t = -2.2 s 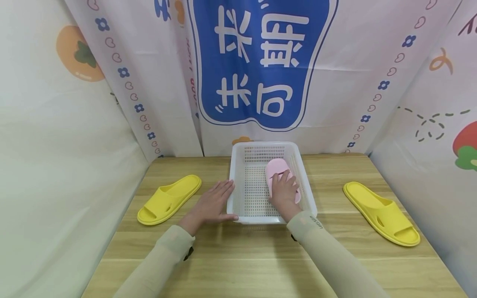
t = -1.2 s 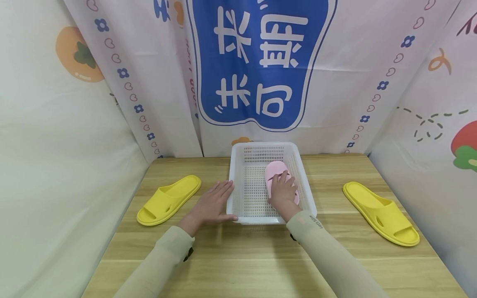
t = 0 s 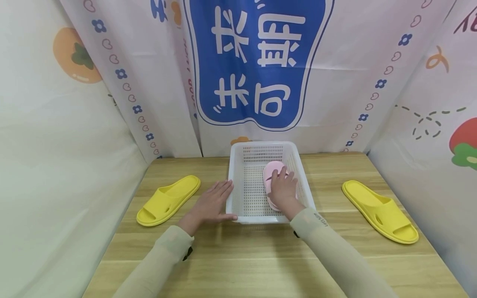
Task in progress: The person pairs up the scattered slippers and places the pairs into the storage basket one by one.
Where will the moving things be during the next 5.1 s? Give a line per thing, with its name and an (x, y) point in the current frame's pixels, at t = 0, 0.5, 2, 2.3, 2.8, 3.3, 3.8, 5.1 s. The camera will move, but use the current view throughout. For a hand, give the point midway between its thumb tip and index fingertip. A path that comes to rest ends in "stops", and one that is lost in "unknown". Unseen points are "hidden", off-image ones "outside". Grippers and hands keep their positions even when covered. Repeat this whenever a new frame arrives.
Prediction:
right hand: (266, 182) (265, 177) (287, 186) (297, 189) (319, 189) (343, 191) (358, 197) (370, 209)

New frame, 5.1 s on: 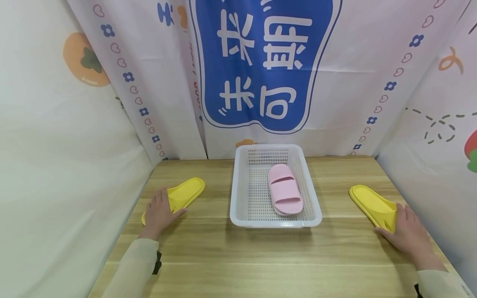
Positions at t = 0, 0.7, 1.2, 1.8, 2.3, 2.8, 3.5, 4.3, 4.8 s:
yellow slipper: (174, 201) (174, 201) (174, 201) (173, 201) (173, 201) (172, 202) (173, 195) (174, 188) (179, 184)
yellow slipper: (390, 217) (390, 217) (390, 217) (390, 217) (390, 216) (392, 213) (393, 202) (393, 194) (391, 190)
left hand: (170, 199) (168, 200) (167, 201) (166, 201) (166, 201) (166, 202) (165, 198) (165, 194) (170, 188)
right hand: (379, 215) (380, 216) (380, 215) (381, 215) (382, 215) (383, 213) (385, 206) (386, 199) (385, 196)

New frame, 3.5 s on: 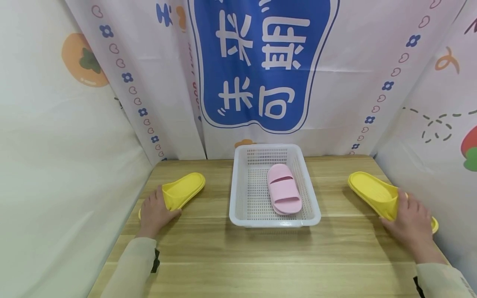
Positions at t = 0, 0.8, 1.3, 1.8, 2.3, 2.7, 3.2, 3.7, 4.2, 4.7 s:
yellow slipper: (172, 195) (173, 188) (178, 184) (184, 179) (190, 177) (194, 177) (199, 176) (204, 176) (208, 175) (214, 175)
yellow slipper: (391, 201) (390, 193) (388, 188) (384, 184) (382, 181) (381, 181) (378, 179) (373, 178) (367, 176) (362, 175)
left hand: (165, 198) (165, 194) (169, 188) (173, 184) (179, 182) (183, 181) (188, 179) (192, 178) (198, 178) (203, 178)
right hand: (383, 205) (384, 198) (383, 195) (379, 191) (378, 188) (376, 188) (373, 186) (369, 186) (363, 184) (358, 184)

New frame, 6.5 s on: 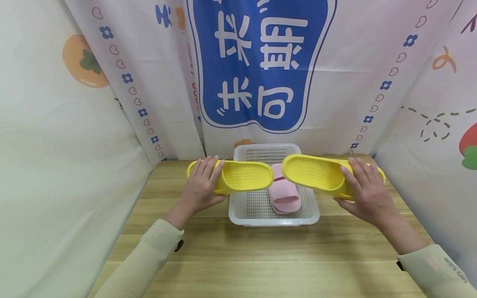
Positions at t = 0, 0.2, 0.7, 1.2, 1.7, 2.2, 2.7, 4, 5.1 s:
yellow slipper: (230, 176) (231, 176) (233, 177) (236, 177) (240, 178) (243, 178) (246, 179) (252, 183) (261, 190)
yellow slipper: (334, 176) (332, 176) (330, 177) (324, 179) (317, 181) (312, 182) (307, 183) (301, 187) (292, 192)
left hand: (219, 177) (220, 178) (222, 179) (225, 180) (229, 179) (232, 180) (236, 180) (241, 184) (249, 191)
right hand: (332, 183) (330, 184) (328, 185) (323, 187) (318, 188) (312, 189) (308, 190) (300, 192) (291, 198)

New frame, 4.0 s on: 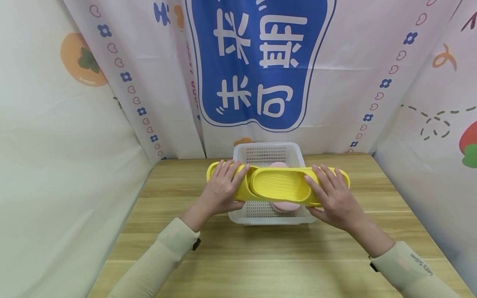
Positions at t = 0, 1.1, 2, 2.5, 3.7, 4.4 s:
yellow slipper: (251, 182) (261, 189) stops
yellow slipper: (300, 185) (292, 191) (290, 191) (287, 191) stops
left hand: (240, 183) (248, 190) stops
right hand: (299, 191) (290, 197) (287, 196) (284, 197) (281, 196) (280, 202)

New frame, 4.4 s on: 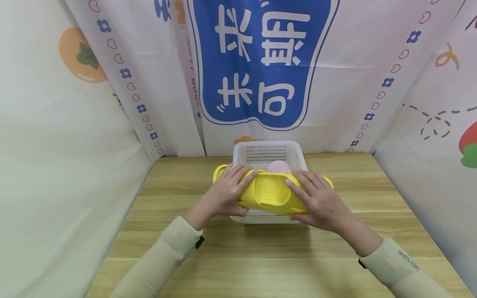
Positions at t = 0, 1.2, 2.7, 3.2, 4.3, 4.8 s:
yellow slipper: (260, 188) (260, 190) (266, 182) (268, 173) (274, 161) (273, 159)
yellow slipper: (285, 192) (286, 198) (290, 194) (290, 187) (293, 177) (288, 175)
left hand: (247, 190) (248, 191) (241, 191) (235, 195) (231, 200) (231, 201)
right hand: (282, 201) (287, 208) (290, 204) (296, 198) (294, 186) (280, 184)

